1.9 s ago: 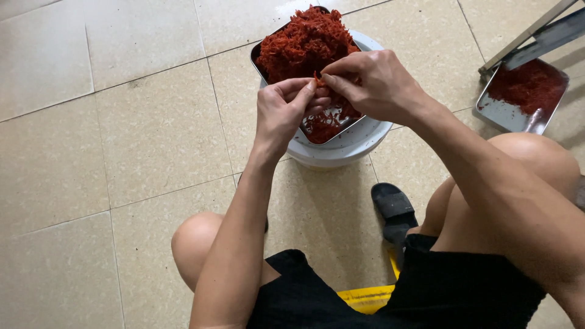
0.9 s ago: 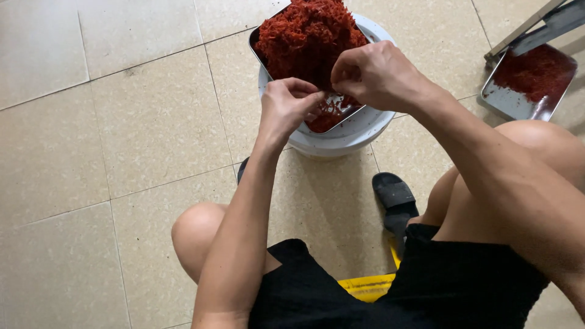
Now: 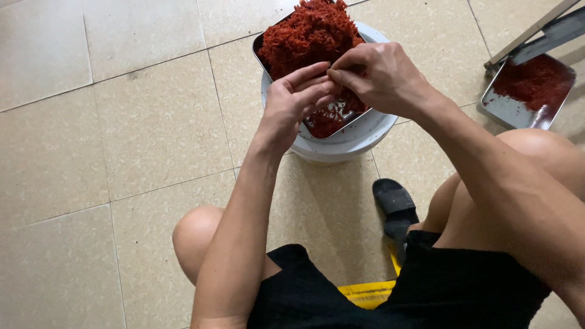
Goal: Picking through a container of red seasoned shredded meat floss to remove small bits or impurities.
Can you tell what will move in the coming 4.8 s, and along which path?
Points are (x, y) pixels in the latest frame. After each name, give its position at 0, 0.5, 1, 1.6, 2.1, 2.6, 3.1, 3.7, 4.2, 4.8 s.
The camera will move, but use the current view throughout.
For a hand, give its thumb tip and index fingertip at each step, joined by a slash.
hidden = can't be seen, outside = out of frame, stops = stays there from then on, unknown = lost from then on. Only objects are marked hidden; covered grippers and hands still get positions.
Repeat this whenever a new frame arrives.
small piece of red meat floss: (327, 77) (328, 80) (330, 84) (332, 87) (319, 92) (327, 70) (324, 68) (326, 71) (316, 67) (331, 70)
left hand: (326, 84)/(325, 65) (321, 84)/(319, 64) (327, 89)/(322, 62) (326, 101)/(322, 84) (307, 65)/(324, 66) (311, 70)/(316, 66) (319, 77)/(315, 60) (319, 79)/(316, 64) (315, 76)/(311, 62) (324, 76)/(329, 70)
right hand: (336, 74)/(336, 70) (339, 77)/(337, 70) (336, 77)/(337, 71) (342, 88)/(338, 78) (329, 97)/(327, 86) (340, 64)/(342, 62) (345, 59)/(346, 60) (341, 56)/(347, 64) (344, 56)/(346, 58) (339, 65)/(342, 67)

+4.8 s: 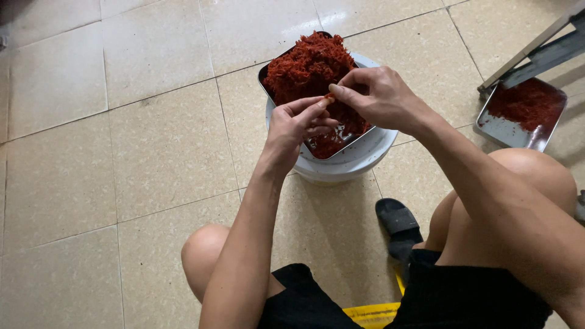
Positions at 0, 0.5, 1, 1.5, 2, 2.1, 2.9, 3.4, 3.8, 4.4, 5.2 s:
left hand: (322, 102)/(327, 98) (313, 100)/(317, 95) (330, 103)/(332, 96) (328, 103)/(331, 98) (316, 103)/(317, 99) (315, 104)/(316, 100) (325, 119)/(321, 113) (314, 146)/(313, 144) (317, 134)/(310, 115) (328, 114)/(328, 108) (332, 97)/(331, 84)
right hand: (336, 93)/(339, 94) (345, 80)/(347, 84) (336, 95)/(341, 94) (338, 95)/(343, 97) (344, 88)/(347, 88) (347, 84)/(350, 86) (344, 109)/(337, 102) (328, 146)/(323, 140) (323, 124)/(324, 120) (328, 104)/(335, 102) (337, 81)/(344, 84)

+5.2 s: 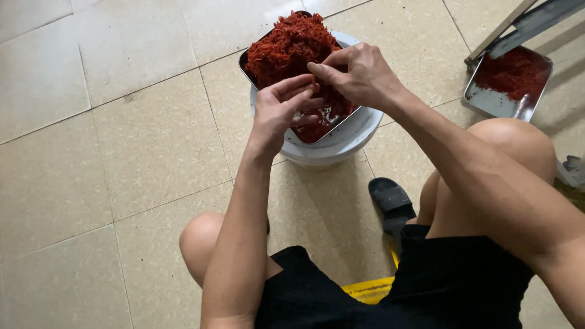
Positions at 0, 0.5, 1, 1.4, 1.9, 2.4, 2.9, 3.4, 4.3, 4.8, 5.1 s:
small piece of red meat floss: hidden (311, 76) (312, 71) (305, 75) (295, 66) (298, 78) (303, 78) (302, 75) (304, 79) (304, 80) (299, 74)
left hand: (309, 89)/(309, 75) (306, 81)/(309, 72) (306, 81)/(306, 70) (300, 76)/(303, 72) (286, 71)/(293, 64) (290, 75)/(296, 68) (297, 75)/(299, 68) (297, 77)/(297, 68) (302, 85)/(301, 66) (299, 87)/(292, 61) (292, 86)/(290, 64)
right hand: (314, 71)/(322, 73) (319, 74)/(318, 68) (320, 75)/(317, 70) (315, 81)/(311, 75) (318, 81)/(323, 73) (312, 83)/(307, 76) (313, 82)/(309, 77) (311, 80)/(310, 79) (310, 82)/(310, 77) (319, 60)/(323, 61) (319, 77)/(326, 71)

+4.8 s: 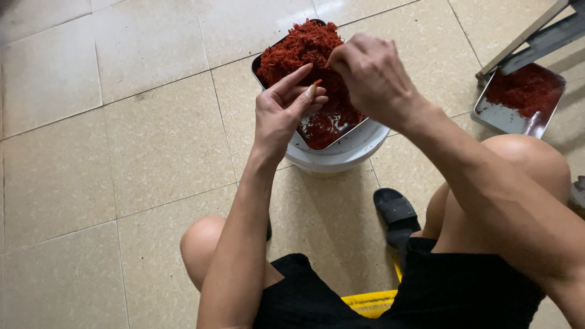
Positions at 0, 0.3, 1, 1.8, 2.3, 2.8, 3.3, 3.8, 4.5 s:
small piece of red meat floss: (317, 83) (312, 77) (326, 84) (326, 86) (329, 89) (318, 81) (320, 78) (321, 84) (314, 80)
left hand: (312, 90)/(306, 64) (305, 89)/(304, 66) (318, 93)/(324, 81) (319, 96)/(329, 85) (320, 104)/(331, 92) (314, 94)/(318, 83) (317, 91)/(318, 78) (319, 91)/(319, 83) (304, 81)/(314, 75)
right hand: (333, 64)/(337, 64) (332, 81)/(339, 75) (325, 79)/(328, 75) (326, 72)/(327, 86) (332, 76)/(325, 101) (328, 83)/(326, 78) (331, 77)/(323, 78) (326, 77)/(330, 75) (321, 80)/(321, 78)

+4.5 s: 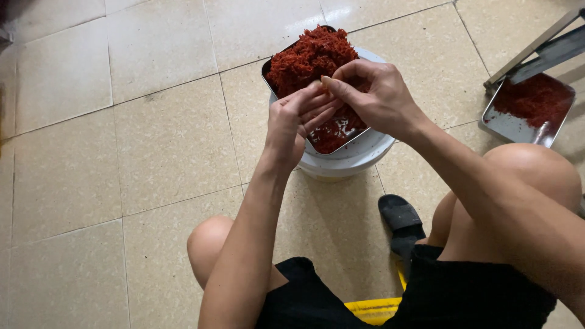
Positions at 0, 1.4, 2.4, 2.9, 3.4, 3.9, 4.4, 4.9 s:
small piece of red meat floss: (324, 85) (320, 88) (331, 87) (329, 84) (328, 76) (311, 78) (329, 81) (325, 82)
left hand: (315, 86)/(324, 80) (311, 86)/(319, 80) (329, 91)/(330, 80) (329, 94)/(330, 83) (320, 88)/(327, 77) (301, 79)/(309, 74) (327, 90)/(327, 81) (324, 89)/(327, 81)
right hand: (331, 85)/(331, 84) (327, 99)/(325, 89) (332, 77)/(335, 78) (331, 79)/(338, 77) (334, 71)/(329, 79) (338, 67)/(333, 76) (336, 72)/(332, 81) (334, 79)/(331, 86)

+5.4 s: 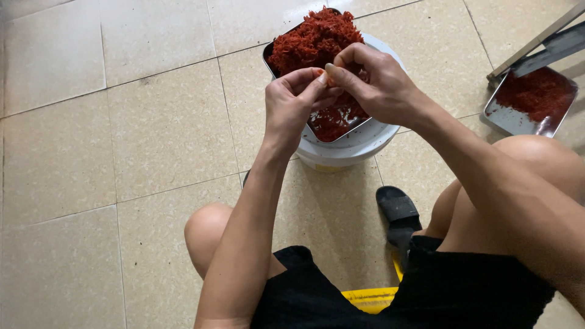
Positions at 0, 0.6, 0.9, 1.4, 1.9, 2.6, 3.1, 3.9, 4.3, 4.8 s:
small piece of red meat floss: (323, 75) (323, 76) (330, 70) hidden hidden (320, 62) (330, 55) (334, 61) stops
left hand: (323, 77)/(327, 72) (316, 72)/(320, 67) (328, 78)/(330, 68) (310, 120)/(310, 112) (322, 86)/(323, 78) (310, 61)/(317, 57) (323, 55)/(327, 49) (333, 65)/(339, 60) (322, 59)/(327, 55) (326, 61)/(331, 56)
right hand: (333, 75)/(333, 74) (341, 75)/(337, 69) (336, 67)/(335, 62) (317, 108)/(320, 109) (332, 73)/(334, 78) (348, 40)/(344, 50) (345, 48)/(342, 48) (338, 57)/(343, 53) (345, 51)/(346, 57) (341, 56)/(338, 51)

